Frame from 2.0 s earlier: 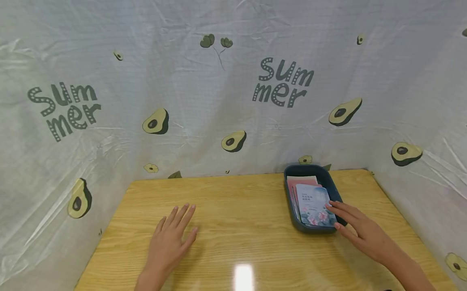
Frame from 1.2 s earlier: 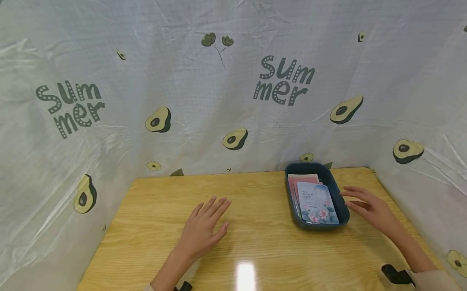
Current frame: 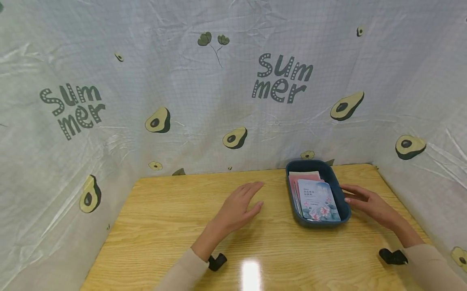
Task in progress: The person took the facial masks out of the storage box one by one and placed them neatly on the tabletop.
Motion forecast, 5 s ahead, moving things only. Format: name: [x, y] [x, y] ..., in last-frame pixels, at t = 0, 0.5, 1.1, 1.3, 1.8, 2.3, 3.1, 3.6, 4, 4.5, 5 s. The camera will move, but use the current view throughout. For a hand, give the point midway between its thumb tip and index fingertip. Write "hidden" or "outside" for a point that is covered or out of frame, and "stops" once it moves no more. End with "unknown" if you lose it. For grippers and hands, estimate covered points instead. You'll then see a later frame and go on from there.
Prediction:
blue floral facial mask packet: [318, 200] [318, 200] [318, 200] [318, 200] [318, 200] [318, 200] [318, 201] [321, 196] [320, 192] [317, 183] [320, 183]
left hand: [261, 193] [287, 188] [306, 182] [312, 183] [316, 187] [316, 186] [317, 187] [311, 182] [311, 178] [307, 171] [311, 175]

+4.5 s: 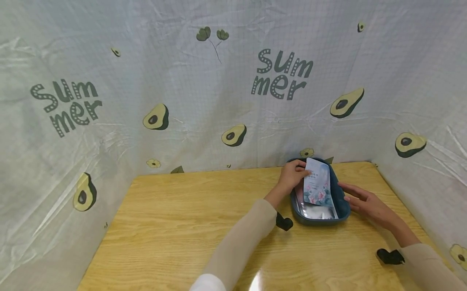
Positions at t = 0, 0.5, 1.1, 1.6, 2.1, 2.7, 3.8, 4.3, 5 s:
blue floral facial mask packet: [317, 182] [319, 182] [312, 175] [309, 171] [294, 169] [272, 168] [236, 171] [221, 174] [201, 182]
left hand: [307, 169] [310, 173] [301, 169] [296, 166] [280, 164] [259, 163] [222, 167] [208, 170] [188, 177]

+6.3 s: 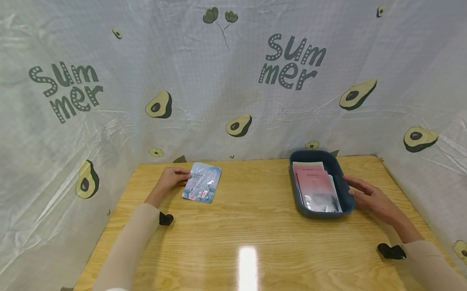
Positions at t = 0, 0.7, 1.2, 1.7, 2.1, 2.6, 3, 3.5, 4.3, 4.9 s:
left hand: [188, 174] [187, 173] [187, 174] [187, 174] [188, 171] [205, 168] [223, 168] [245, 167] [279, 167] [301, 163]

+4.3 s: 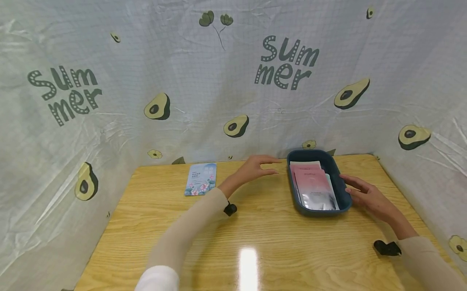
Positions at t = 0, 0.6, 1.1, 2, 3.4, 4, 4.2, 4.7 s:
pink and silver facial mask packet: [314, 189] [314, 189] [314, 189] [315, 188] [322, 184] [329, 184] [327, 182] [320, 163]
left hand: [276, 167] [298, 162] [321, 170] [314, 171] [311, 167] [317, 170] [313, 170] [303, 153]

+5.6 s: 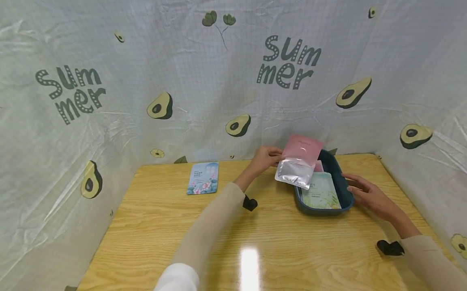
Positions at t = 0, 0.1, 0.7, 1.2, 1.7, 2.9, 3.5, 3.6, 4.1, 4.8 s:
pink and silver facial mask packet: [299, 161] [297, 161] [278, 160] [262, 163] [249, 165] [238, 168] [236, 172] [235, 173] stops
left hand: [283, 156] [280, 156] [261, 158] [245, 160] [234, 161] [224, 168] [222, 174] stops

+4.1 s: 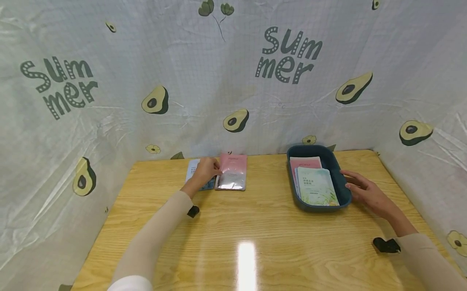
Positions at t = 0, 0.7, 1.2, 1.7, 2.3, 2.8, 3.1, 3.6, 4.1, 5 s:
left hand: [218, 171] [217, 170] [224, 163] [236, 161] [270, 160] [295, 164] [311, 162] [325, 166] [322, 168] [316, 166]

